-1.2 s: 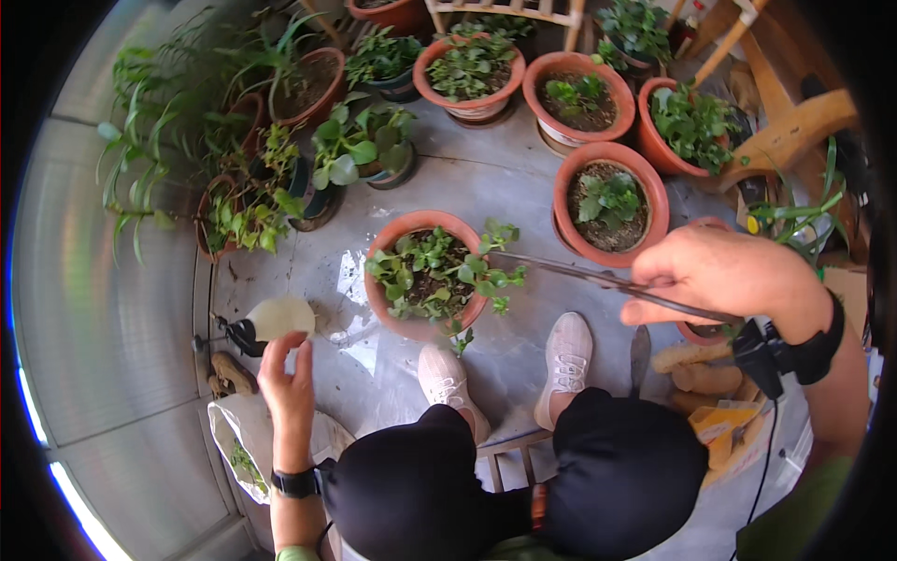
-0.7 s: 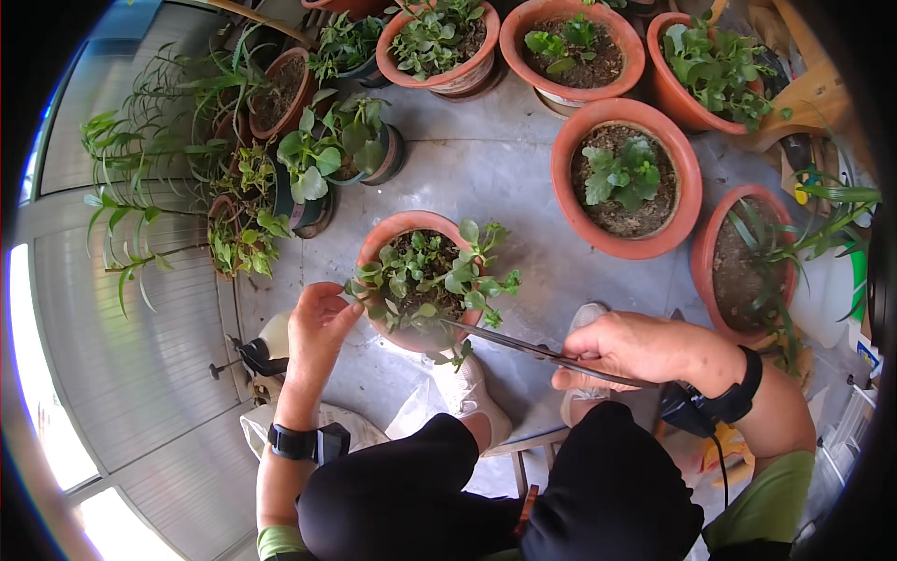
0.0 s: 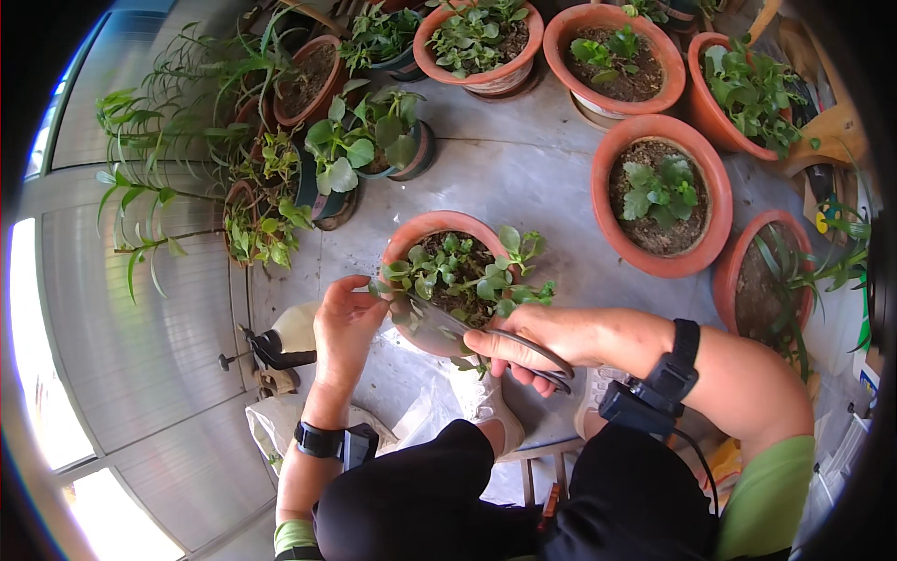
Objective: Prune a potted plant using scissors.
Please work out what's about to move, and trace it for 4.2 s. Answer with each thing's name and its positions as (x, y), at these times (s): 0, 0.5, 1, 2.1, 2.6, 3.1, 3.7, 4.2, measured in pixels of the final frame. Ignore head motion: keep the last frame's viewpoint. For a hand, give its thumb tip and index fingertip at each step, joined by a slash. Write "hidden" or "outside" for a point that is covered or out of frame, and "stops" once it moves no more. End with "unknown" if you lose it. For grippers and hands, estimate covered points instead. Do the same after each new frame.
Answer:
dark metal scissors: (476, 338) (462, 329) (510, 367) (627, 356) (621, 345) (601, 321) (590, 318) (592, 316)
small green leaf: (378, 289) (377, 289) (292, 358) hidden hidden hidden hidden hidden
leafy green sprig: (520, 247) (520, 247) (520, 247) (520, 247) (492, 216) (475, 216) (466, 231) (462, 217)
left hand: (384, 306)/(369, 281) (384, 304)/(368, 280) (285, 372)/(273, 354) (448, 301)/(455, 230) (471, 228)/(473, 214) (441, 226)/(442, 210) (430, 252)/(436, 239) (428, 235)/(425, 225)
right hand: (466, 335)/(506, 376) (442, 328)/(485, 372) (507, 388)/(580, 389) (633, 372)/(631, 390) (621, 365)/(622, 379) (596, 352)/(624, 352) (591, 343)/(616, 343) (589, 343)/(620, 340)

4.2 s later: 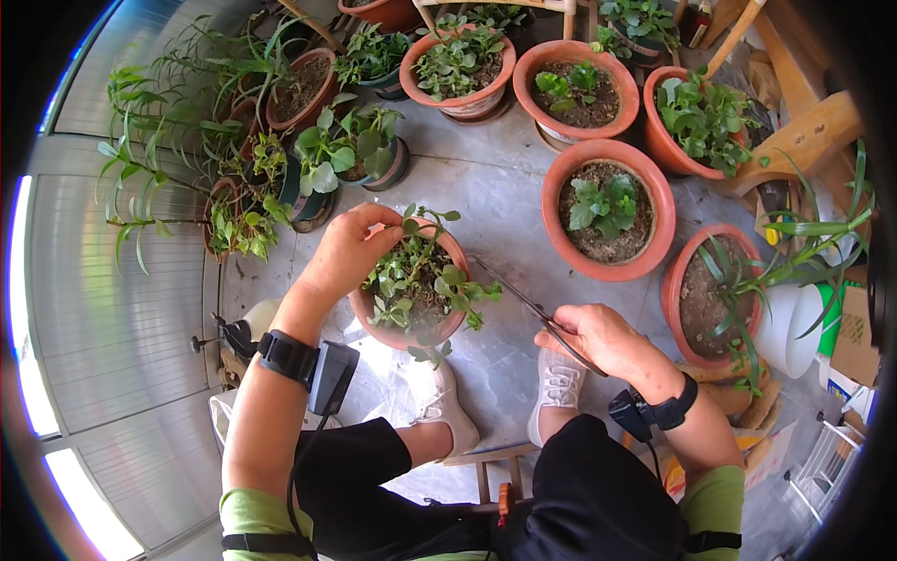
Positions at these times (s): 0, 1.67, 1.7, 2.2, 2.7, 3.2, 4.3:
dark metal scissors: (542, 316) (524, 299) (524, 299) (517, 292) (509, 295) (500, 299) (553, 300)
leafy green sprig: (429, 222) (455, 214) (455, 214) (456, 215) (461, 216) (467, 218) (224, 282)
left hand: (399, 234)/(397, 226) (435, 215)/(433, 208) (435, 215)/(433, 208) (437, 217)/(434, 211) (445, 218)/(442, 214) (451, 218)/(449, 213) (196, 307)/(197, 298)
right hand: (539, 339)/(569, 340) (521, 320)/(550, 317) (521, 319)/(550, 317) (512, 311)/(545, 314) (510, 317)/(543, 317) (501, 320)/(530, 315) (549, 327)/(574, 318)

